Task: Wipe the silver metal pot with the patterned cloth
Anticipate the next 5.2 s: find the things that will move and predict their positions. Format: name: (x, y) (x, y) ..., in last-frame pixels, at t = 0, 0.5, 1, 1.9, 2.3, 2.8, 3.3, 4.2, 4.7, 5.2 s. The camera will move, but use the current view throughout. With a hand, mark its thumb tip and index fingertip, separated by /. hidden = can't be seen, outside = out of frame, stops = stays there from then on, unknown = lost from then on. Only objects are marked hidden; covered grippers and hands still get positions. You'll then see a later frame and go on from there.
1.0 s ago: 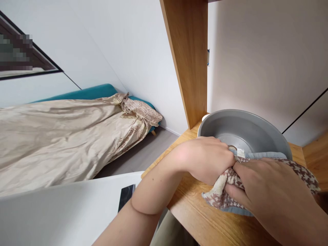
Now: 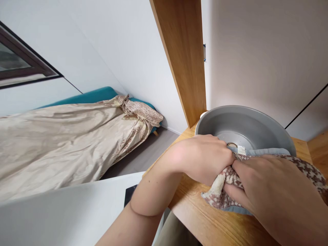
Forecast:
left hand: (222, 180)/(216, 175) (222, 179)/(214, 174) (222, 181)/(218, 174) (223, 179)/(216, 174) (222, 179)/(215, 173) (222, 179)/(217, 174) (225, 182)/(220, 174) (221, 180)/(218, 173) (226, 179)/(223, 175) (226, 182)/(222, 174)

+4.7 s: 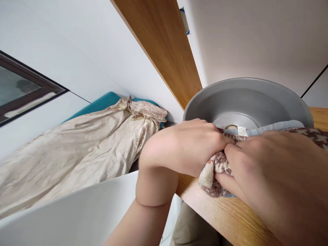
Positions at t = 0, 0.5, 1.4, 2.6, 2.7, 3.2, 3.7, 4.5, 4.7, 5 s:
brown and white patterned cloth: (240, 158) (241, 158) (241, 163) (242, 157) (243, 158) (243, 162) (239, 165) (239, 167) stops
left hand: (221, 167)/(216, 163) (220, 170)/(214, 163) (218, 168)/(210, 162) (219, 172)/(214, 164) (219, 171)/(214, 164) (217, 168)/(210, 164) (217, 166)/(203, 164) (218, 169)/(206, 165) (218, 168)/(207, 164) (218, 169)/(204, 165)
right hand: (221, 185)/(248, 203) (223, 175)/(243, 195) unknown

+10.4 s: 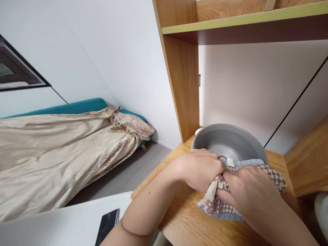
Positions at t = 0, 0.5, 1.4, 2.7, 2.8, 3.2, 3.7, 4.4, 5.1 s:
right hand: (226, 181)/(231, 191) (226, 182)/(231, 191) (221, 184)/(231, 193) stops

